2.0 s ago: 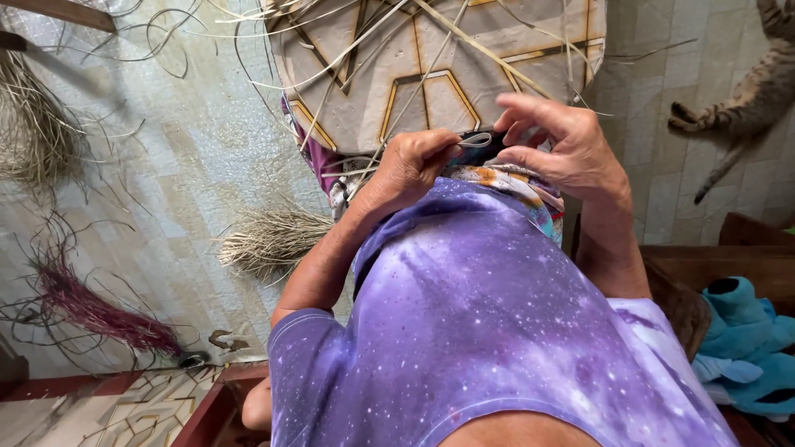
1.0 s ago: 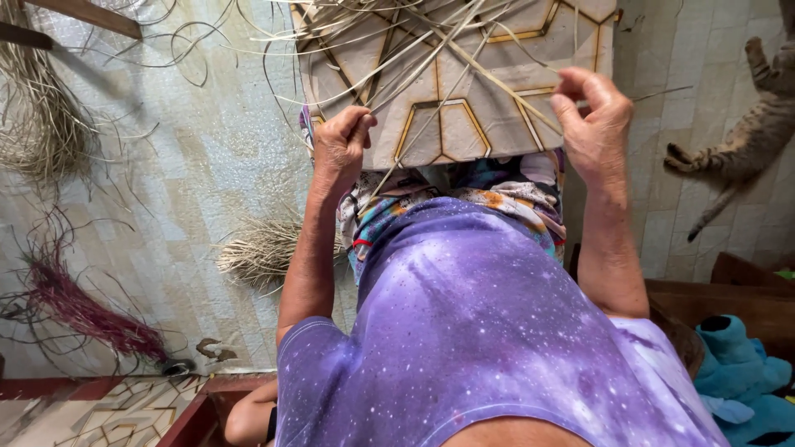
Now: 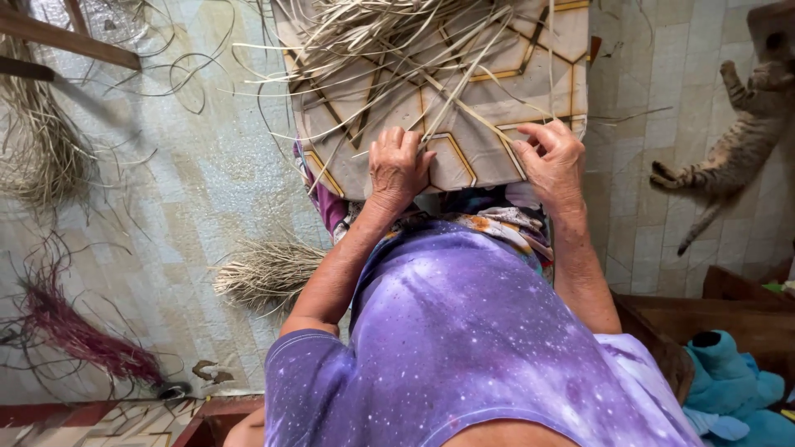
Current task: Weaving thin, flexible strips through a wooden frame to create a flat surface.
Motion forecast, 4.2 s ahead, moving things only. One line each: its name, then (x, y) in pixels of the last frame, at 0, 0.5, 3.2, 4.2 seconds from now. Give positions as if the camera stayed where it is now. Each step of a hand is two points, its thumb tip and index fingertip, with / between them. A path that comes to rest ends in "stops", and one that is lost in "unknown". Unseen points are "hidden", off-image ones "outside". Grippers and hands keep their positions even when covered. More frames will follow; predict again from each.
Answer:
bundle of pale straw strips: (373, 22) (373, 22) (452, 65) (424, 76)
wide tan straw strip: (478, 118) (462, 116) (785, 248) hidden
left hand: (438, 155)/(418, 145) (444, 138)/(451, 122) (463, 117)/(476, 106) (455, 190)/(458, 179)
right hand: (516, 141)/(519, 126) (485, 147)/(491, 142) outside (552, 239)/(552, 242)

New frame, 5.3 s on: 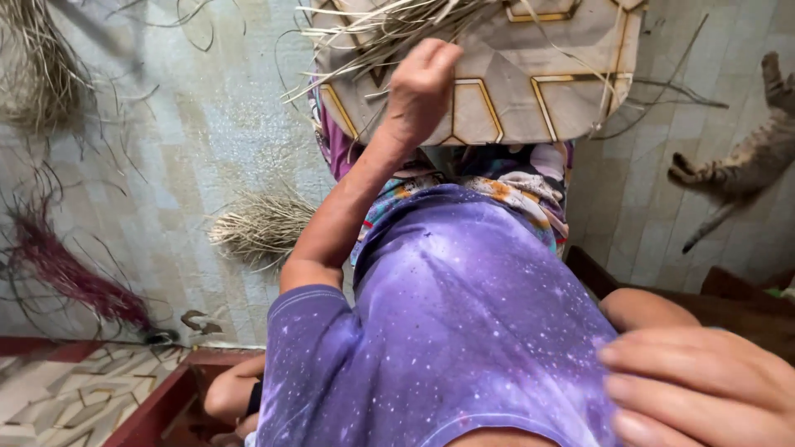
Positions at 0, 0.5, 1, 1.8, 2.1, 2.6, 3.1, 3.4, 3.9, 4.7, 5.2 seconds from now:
bundle of pale straw strips: (404, 22) (343, 34) (365, 16) outside stops
thin pale straw strip: hidden hidden hidden (470, 33) (495, 56) (492, 56) (467, 56) (586, 79) (446, 127) (434, 113) (440, 71)
left hand: (442, 57)/(452, 54) (427, 38)/(450, 10) (416, 98)/(419, 89) (415, 53)/(416, 52) (423, 66)/(424, 70) (451, 94)/(459, 76) (447, 95)/(450, 81) (442, 105)/(449, 92) (459, 87)/(467, 89) (350, 11)/(348, 18) (459, 137)/(455, 122)

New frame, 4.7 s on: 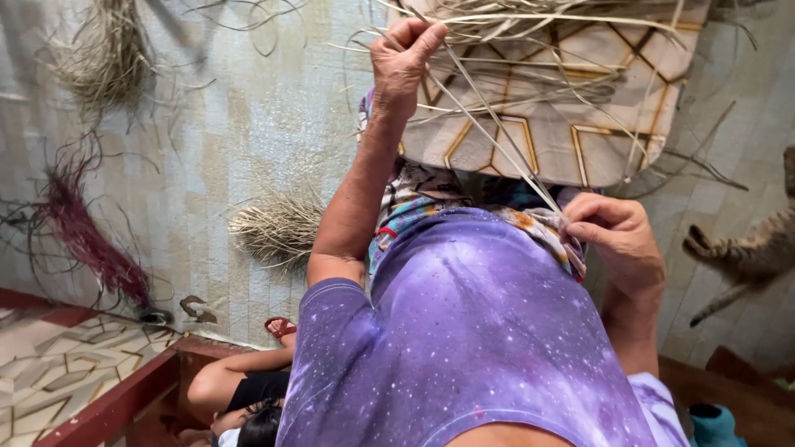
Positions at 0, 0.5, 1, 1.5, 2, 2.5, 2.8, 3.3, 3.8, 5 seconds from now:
thin pale straw strip: (497, 130) (509, 96) (499, 101) (494, 79) (477, 83) (455, 87) (476, 74) (504, 111) (535, 102) (522, 91)
thin pale straw strip: hidden hidden hidden (592, 74) (573, 70) (590, 60) (727, 241) (563, 111) (584, 108) (531, 94)
left hand: (443, 30)/(439, 36) (522, 152)/(521, 137) (524, 153)/(522, 149) (495, 125)/(495, 125) (481, 116)/(482, 114) (477, 113)/(478, 112) (496, 119)/(496, 110) (533, 159)/(536, 152) (555, 160)/(557, 156) (528, 153)/(526, 147)
right hand: (571, 232)/(571, 234) (532, 162)/(536, 160) (528, 144)/(532, 138) (639, 72)/(631, 74) (611, 77)/(614, 74) (705, 84)/(727, 83) outside (542, 165)/(557, 143) (549, 178)/(542, 181) (529, 160)/(543, 142)

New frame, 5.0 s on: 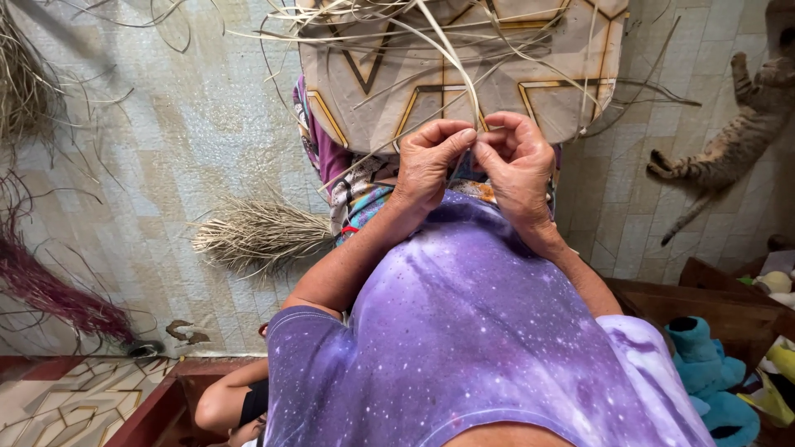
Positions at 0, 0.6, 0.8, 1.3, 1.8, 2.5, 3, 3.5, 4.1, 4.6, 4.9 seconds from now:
thin pale straw strip: (453, 65) (444, 71) (464, 66) (430, 34) (395, 1) (443, 57) (443, 43) (462, 56) (455, 49) (426, 78) (427, 66)
thin pale straw strip: (462, 68) (475, 63) (500, 63) (458, 29) outside hidden hidden (470, 42) (465, 35) (512, 36) (507, 40)
thin pale straw strip: hidden hidden hidden hidden (525, 44) (523, 46) outside (533, 20) (476, 89) (612, 153) (478, 93)
left hand: (472, 133)/(469, 125) (477, 143)/(475, 137) (473, 139)/(472, 131) (243, 83)/(245, 90) (416, 91)/(419, 93) (432, 109)/(435, 113) (434, 111)/(437, 111) (445, 128)/(444, 124) (464, 138)/(470, 139) (466, 124)/(465, 127) (477, 130)/(477, 129)
right hand: (473, 142)/(484, 120) (478, 124)/(482, 124) (485, 120)/(484, 119) (488, 138)/(483, 130) (574, 29)/(563, 34) (573, 19)/(572, 18) (783, 4)/outside (537, 76)/(550, 64) (483, 105)/(489, 103) (487, 112)/(489, 105) (476, 119)/(478, 110)

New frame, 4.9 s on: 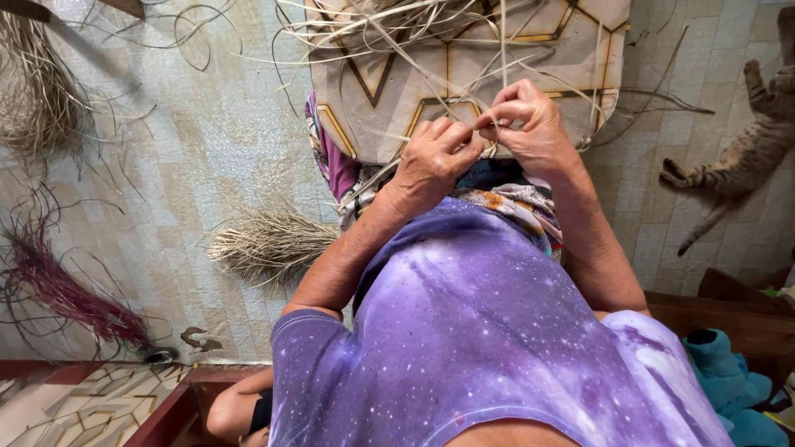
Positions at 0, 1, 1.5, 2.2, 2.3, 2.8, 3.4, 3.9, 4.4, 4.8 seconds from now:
thin pale straw strip: (429, 81) (413, 114) (392, 96) (384, 98) (380, 96) (390, 98) (385, 95) (409, 87) (417, 87) (421, 89)
thin pale straw strip: (504, 56) (519, 75) (502, 37) (484, 45) (480, 50) (472, 47) (501, 46) (538, 50) (537, 48) (459, 68)
thin pale straw strip: (478, 106) (492, 73) (491, 31) (494, 54) (486, 66) (492, 60) (517, 27) (504, 62) (413, 209) (424, 227)
thin pale straw strip: hidden hidden hidden (523, 68) (529, 60) (586, 10) (531, 96) (507, 169) (428, 146) (528, 76)
left hand: (477, 141)/(477, 140) (471, 147)/(471, 137) (444, 118)/(443, 121) (444, 117)/(440, 118) (442, 115)/(440, 117) (442, 115)/(439, 115) (466, 122)/(462, 116) (475, 120)/(472, 118) (489, 134)/(484, 133) (488, 132)/(484, 135)
right hand: (477, 130)/(479, 122) (476, 150)/(491, 95) (587, 74)/(581, 50) (558, 46)/(553, 45) (563, 38)/(558, 37) outside (607, 93)/(596, 70) (496, 117)/(493, 112) (485, 131)/(461, 114) (502, 122)/(526, 70)

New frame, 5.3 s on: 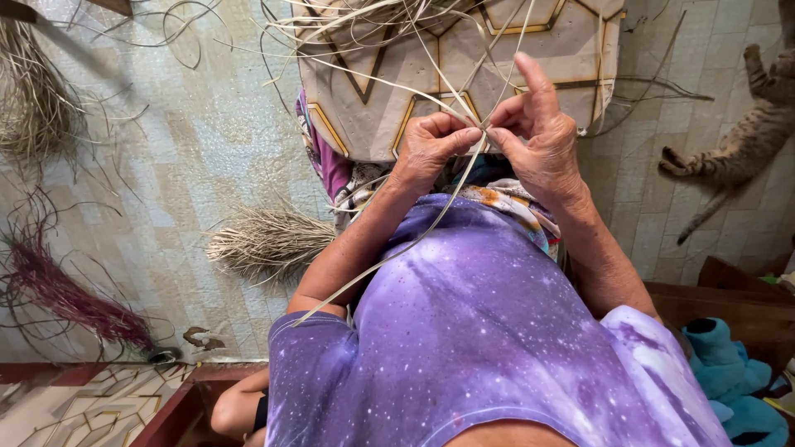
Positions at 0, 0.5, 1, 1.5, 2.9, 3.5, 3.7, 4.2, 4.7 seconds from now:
thin pale straw strip: (441, 77) (436, 80) (431, 83) (426, 84) hidden hidden hidden hidden hidden
thin pale straw strip: (422, 233) (399, 227) (546, 72) (553, 74) (588, 73) (585, 76) (584, 79) (577, 78) (576, 77)
thin pale straw strip: (515, 56) (522, 56) (528, 60) (523, 59) (552, 64) (496, 53) (464, 61) (489, 160) (524, 262)
left hand: (479, 133)/(475, 136) (479, 131)/(467, 140) (479, 132)/(470, 137) (478, 135)/(469, 140) (487, 143)/(474, 154) (484, 146)/(473, 155) (485, 144)/(467, 157) (478, 127)/(468, 131) (472, 134)/(467, 131)
right hand: (490, 131)/(520, 57) (502, 130)/(498, 94) (492, 152)/(499, 149) (496, 153)/(500, 149) (518, 115)/(529, 72) (476, 104)/(465, 71) (470, 113)/(456, 84) (450, 152)/(453, 147) (454, 138)/(454, 142)

